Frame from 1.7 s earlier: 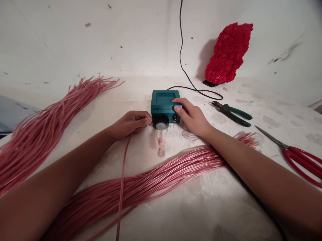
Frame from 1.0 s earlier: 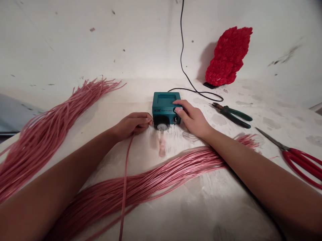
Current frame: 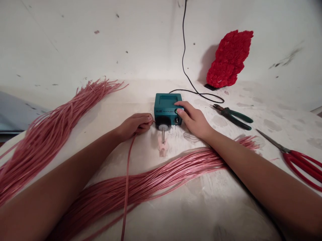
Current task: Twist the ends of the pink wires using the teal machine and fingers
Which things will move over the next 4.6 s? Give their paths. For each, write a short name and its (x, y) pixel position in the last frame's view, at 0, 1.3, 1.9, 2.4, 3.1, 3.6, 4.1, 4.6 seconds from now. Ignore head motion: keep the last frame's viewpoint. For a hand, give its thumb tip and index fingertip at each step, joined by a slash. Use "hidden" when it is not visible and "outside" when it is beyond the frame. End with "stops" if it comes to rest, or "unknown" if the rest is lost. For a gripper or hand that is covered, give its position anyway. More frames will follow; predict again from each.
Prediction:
single pink wire: (128, 169) (128, 168) (128, 170) (125, 188) hidden hidden hidden hidden
left hand: (154, 120)/(147, 125) (155, 122)/(153, 127) (155, 122)/(153, 127) (155, 125)/(151, 132) unknown
right hand: (178, 109)/(175, 106) (178, 110)/(175, 105) (178, 110)/(174, 105) (177, 110)/(174, 105) (204, 204)/(196, 206) (197, 203)/(194, 186) outside unknown

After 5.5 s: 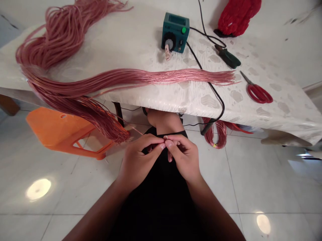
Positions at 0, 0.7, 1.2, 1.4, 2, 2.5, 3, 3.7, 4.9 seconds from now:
single pink wire: (140, 133) (135, 132) (142, 136) (142, 137) (142, 138) (147, 142) (149, 141) (151, 142) (149, 136)
left hand: (163, 144)/(166, 144) (157, 136)/(160, 137) (167, 148)/(169, 152) (167, 149)/(168, 154) (167, 149)/(168, 154) (174, 161)/(169, 170) (173, 160)/(171, 166) (173, 160)/(171, 167) (168, 157)/(190, 154)
right hand: (166, 141)/(164, 139) (184, 142)/(170, 148) (178, 145)/(169, 136) (180, 147)/(170, 140) (180, 157)/(171, 149) (176, 164)/(171, 157) (178, 163)/(178, 160) (176, 164)/(174, 161) (175, 160)/(173, 160)

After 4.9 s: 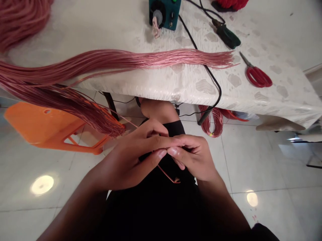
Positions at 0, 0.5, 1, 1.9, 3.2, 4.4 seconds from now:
single pink wire: (136, 127) (160, 156) (154, 151) (136, 133) (146, 133) (142, 137)
left hand: (159, 149)/(182, 145) (166, 147)/(170, 144) (164, 148)/(163, 145) (166, 155)/(160, 164) (168, 154)/(159, 166) (167, 156)/(168, 166)
right hand: (166, 151)/(164, 152) (170, 143)/(165, 145) (168, 145)/(164, 147) (162, 157)/(160, 157) (169, 150)/(171, 155) (171, 156)/(172, 157)

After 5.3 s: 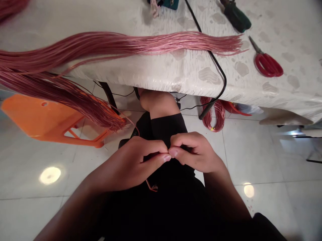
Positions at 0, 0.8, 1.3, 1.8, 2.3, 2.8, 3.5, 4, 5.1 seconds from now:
left hand: (165, 153)/(159, 165) (166, 150)/(165, 161) (163, 150)/(161, 160) (165, 150)/(163, 164) (158, 154)/(151, 165) (165, 153)/(165, 165) (164, 152)/(157, 164) (162, 147)/(163, 154) (163, 152)/(164, 159)
right hand: (168, 153)/(178, 159) (175, 152)/(174, 157) (177, 149)/(175, 145) (174, 152)/(168, 155) (172, 150)/(174, 154) (174, 153)/(169, 153) (174, 151)/(176, 158) (172, 148)/(176, 152) (172, 148)/(177, 153)

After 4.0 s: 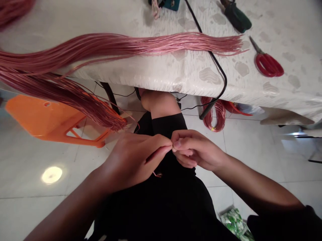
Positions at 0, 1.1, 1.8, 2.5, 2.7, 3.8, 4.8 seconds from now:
left hand: (163, 146)/(164, 153) (165, 151)/(166, 158) (164, 147)/(164, 155) (162, 151)/(157, 169) (164, 152)/(160, 166) (162, 151)/(166, 158) (164, 156)/(168, 164)
right hand: (174, 146)/(178, 151) (173, 147)/(178, 152) (174, 152)/(170, 147) (174, 152)/(179, 156) (174, 151)/(180, 154) (177, 153)/(175, 162) (175, 160)/(179, 160)

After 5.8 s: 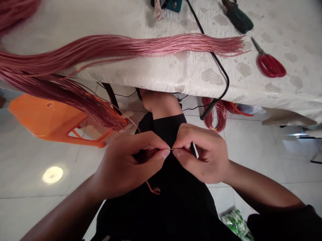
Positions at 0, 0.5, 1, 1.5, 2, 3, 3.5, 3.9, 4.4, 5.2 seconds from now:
left hand: (162, 149)/(165, 154) (164, 151)/(163, 165) (160, 147)/(165, 151) (165, 152)/(163, 163) (165, 152)/(167, 157) (163, 145)/(170, 149) (159, 155)/(167, 157) (165, 157)/(169, 157) (163, 151)/(164, 159) (164, 148)/(168, 153)
right hand: (176, 149)/(179, 158) (176, 152)/(183, 152) (172, 150)/(171, 148) (175, 150)/(178, 155) (173, 153)/(179, 154) (173, 150)/(172, 149) (178, 153)/(180, 163) (178, 155)/(181, 163) (175, 146)/(181, 152) (174, 149)/(176, 151)

